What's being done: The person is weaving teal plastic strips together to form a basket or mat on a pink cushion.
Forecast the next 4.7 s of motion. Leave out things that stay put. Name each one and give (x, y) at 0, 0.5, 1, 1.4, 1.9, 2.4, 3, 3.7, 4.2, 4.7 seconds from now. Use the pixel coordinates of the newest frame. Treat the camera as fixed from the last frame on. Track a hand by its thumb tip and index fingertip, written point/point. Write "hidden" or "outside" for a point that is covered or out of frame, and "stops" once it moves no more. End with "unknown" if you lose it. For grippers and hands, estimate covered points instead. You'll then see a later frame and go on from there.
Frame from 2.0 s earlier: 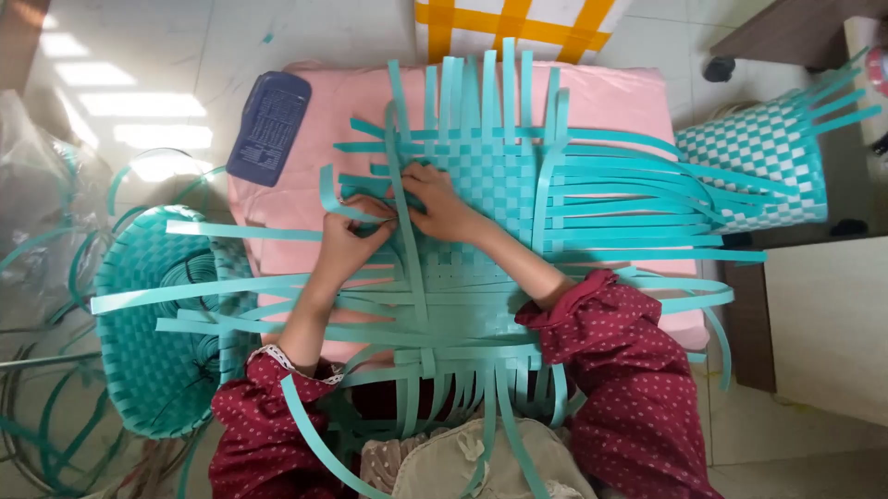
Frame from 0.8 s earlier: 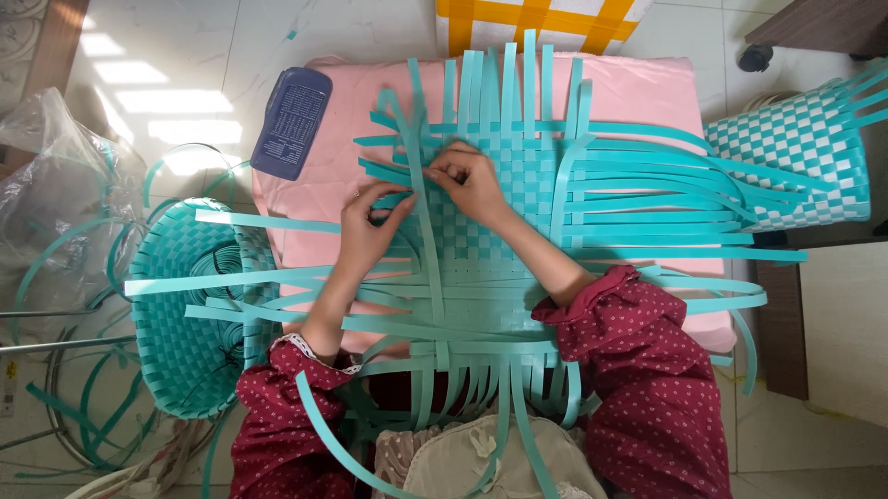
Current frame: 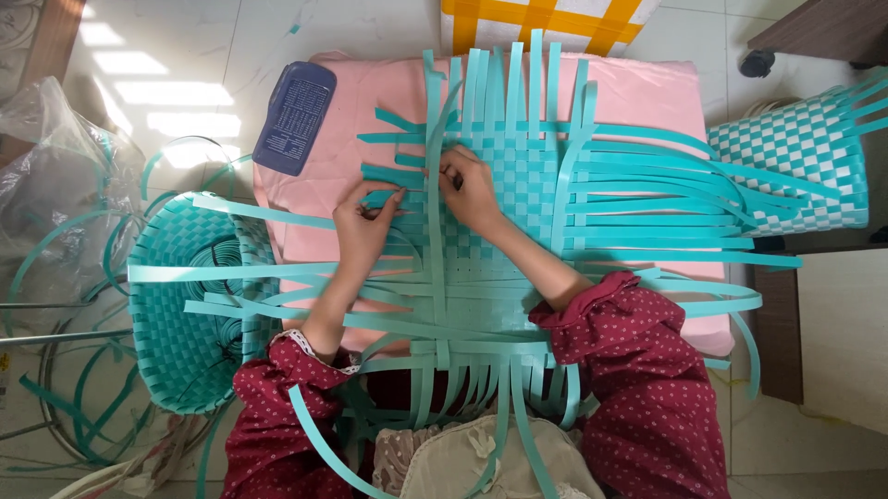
light teal plastic strip: (441, 122) (439, 119) (408, 122) (386, 140) (384, 144) (383, 148) (387, 137) (411, 120) (386, 129) (415, 127)
left hand: (401, 195)/(401, 188) (414, 206)/(423, 194) (416, 191)/(416, 163) (413, 185)/(418, 173) (414, 188)/(420, 184) (416, 190)/(417, 188) (410, 182)/(419, 178) (416, 180)/(418, 175) (395, 176)/(403, 180) (403, 184)/(410, 184)
right hand: (437, 168)/(435, 171) (436, 170)/(438, 178) (430, 169)/(421, 175) (430, 174)/(416, 168) (437, 175)/(425, 166) (434, 181)/(429, 175) (438, 182)/(428, 167) (426, 170)/(416, 158) (423, 172)/(406, 155) (417, 171)/(411, 167)

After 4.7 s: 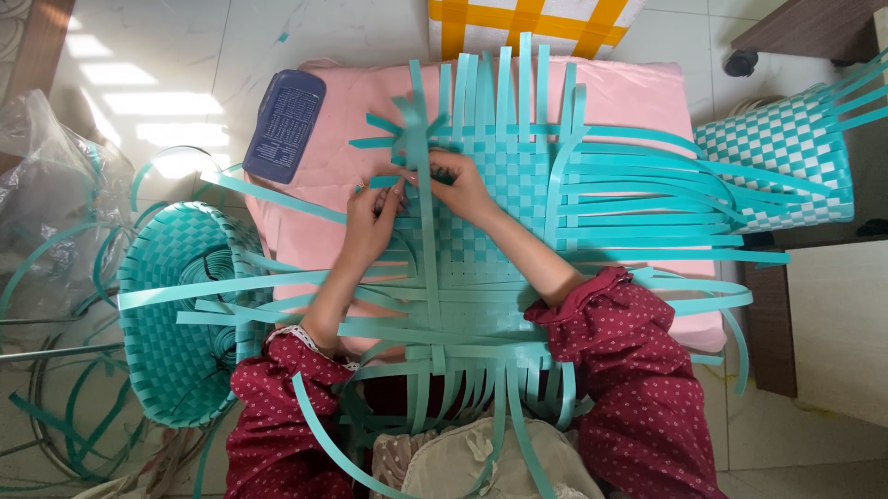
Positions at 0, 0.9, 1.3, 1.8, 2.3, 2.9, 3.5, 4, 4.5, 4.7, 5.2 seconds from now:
light teal plastic strip: (405, 132) (430, 126) (431, 127) (434, 117) (422, 119) (400, 124) (419, 124) (413, 118) (405, 116) (395, 115) (394, 116)
left hand: (394, 189)/(402, 189) (397, 187)/(382, 155) (399, 184)/(382, 152) (398, 198)/(405, 161) (403, 197)/(398, 156) (399, 199)/(379, 149) (421, 200)/(379, 142) (422, 202)/(391, 150) (423, 202)/(395, 151) (449, 214)/(400, 145) (437, 203)/(400, 150)
right hand: (407, 176)/(402, 172) (417, 155)/(419, 164) (416, 157)/(417, 165) (438, 166)/(422, 143) (440, 159)/(419, 146) (431, 170)/(400, 153) (429, 176)/(405, 156) (423, 136)/(414, 125) (406, 126)/(410, 127) (400, 133)/(412, 136) (416, 129)/(402, 121)

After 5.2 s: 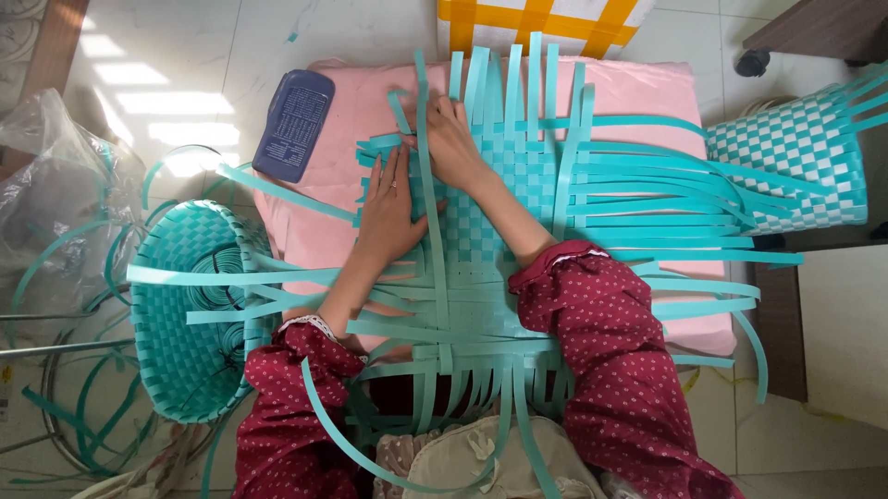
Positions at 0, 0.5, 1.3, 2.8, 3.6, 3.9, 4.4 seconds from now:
right hand: (423, 129)/(409, 121) (407, 133)/(421, 128) (382, 122)/(383, 116) (426, 133)/(426, 119) (512, 133)/(524, 96) (501, 172)/(516, 138) (464, 170)/(488, 124)

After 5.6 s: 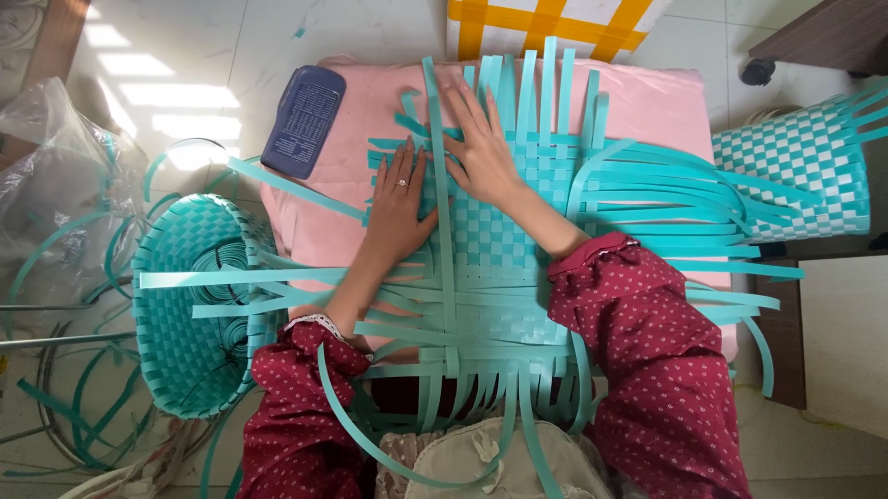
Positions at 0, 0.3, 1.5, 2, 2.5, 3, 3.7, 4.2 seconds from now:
left hand: (444, 201)/(424, 151) (443, 201)/(423, 152) (460, 213)/(409, 141) (430, 190)/(415, 146) (433, 189)/(411, 144) (428, 192)/(411, 149) (435, 191)/(404, 143) (459, 189)/(410, 133)
right hand: (442, 152)/(450, 152) (442, 160)/(446, 127) (412, 108)/(421, 114) (456, 120)/(454, 106) (446, 160)/(453, 156) (438, 161)/(431, 165) (479, 166)/(505, 121) (476, 170)/(501, 134)

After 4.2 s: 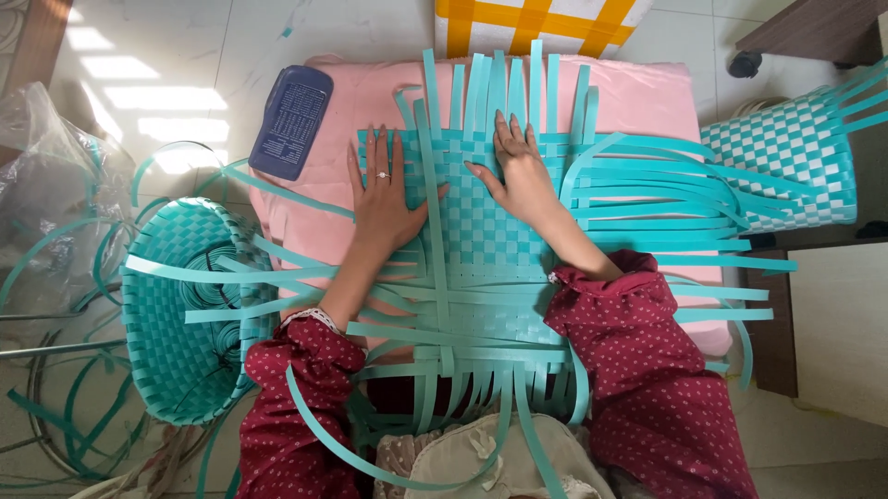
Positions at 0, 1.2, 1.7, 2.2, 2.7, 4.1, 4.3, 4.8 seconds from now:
left hand: (451, 187)/(400, 132) (430, 186)/(404, 134) (425, 180)/(401, 135) (430, 184)/(401, 134) (448, 199)/(401, 133) (452, 203)/(401, 133) (430, 180)/(401, 134) (429, 181)/(403, 137)
right hand: (467, 167)/(492, 131) (418, 104)/(424, 115) (439, 114)/(436, 114) (432, 151)/(429, 96) (428, 156)/(428, 100) (425, 147)/(402, 117) (424, 145)/(413, 116) (418, 159)/(415, 117)

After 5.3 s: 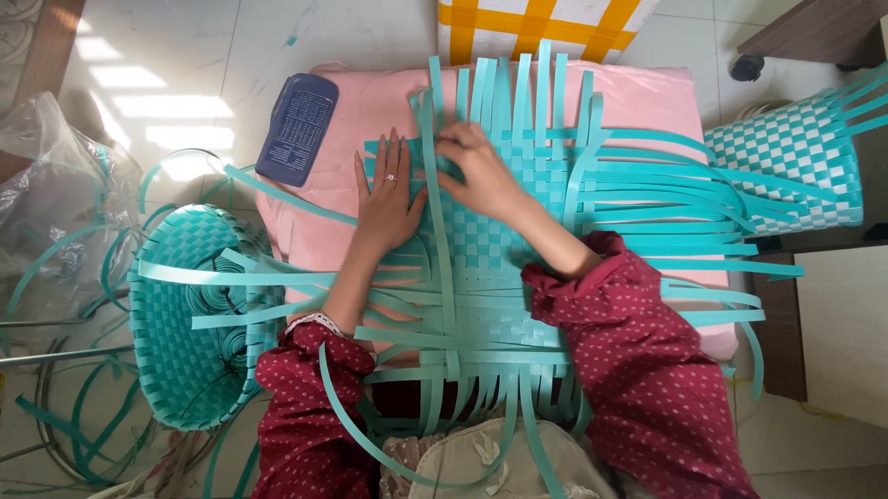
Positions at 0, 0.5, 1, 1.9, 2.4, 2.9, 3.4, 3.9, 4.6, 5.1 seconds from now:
light teal plastic strip: (291, 198) (391, 191) (398, 148) (408, 148) (394, 140) (392, 131) (384, 168) (464, 152) (435, 153) (444, 150)
left hand: (429, 186)/(407, 142) (425, 220)/(429, 192) (395, 253)/(361, 241) (384, 267)/(358, 241) (410, 266)/(402, 247) (421, 260)/(412, 240) (416, 271)/(397, 243) (417, 271)/(409, 241) (417, 272)/(411, 247) (416, 275)/(408, 251)
right hand: (437, 177)/(434, 158) (432, 204)/(426, 194) (410, 230)/(418, 217) (417, 244)/(419, 224) (414, 254)/(417, 248) (413, 256)/(419, 236) (406, 255)/(417, 247) (415, 272)/(425, 253) (425, 264)/(415, 253) (428, 262)/(415, 257)

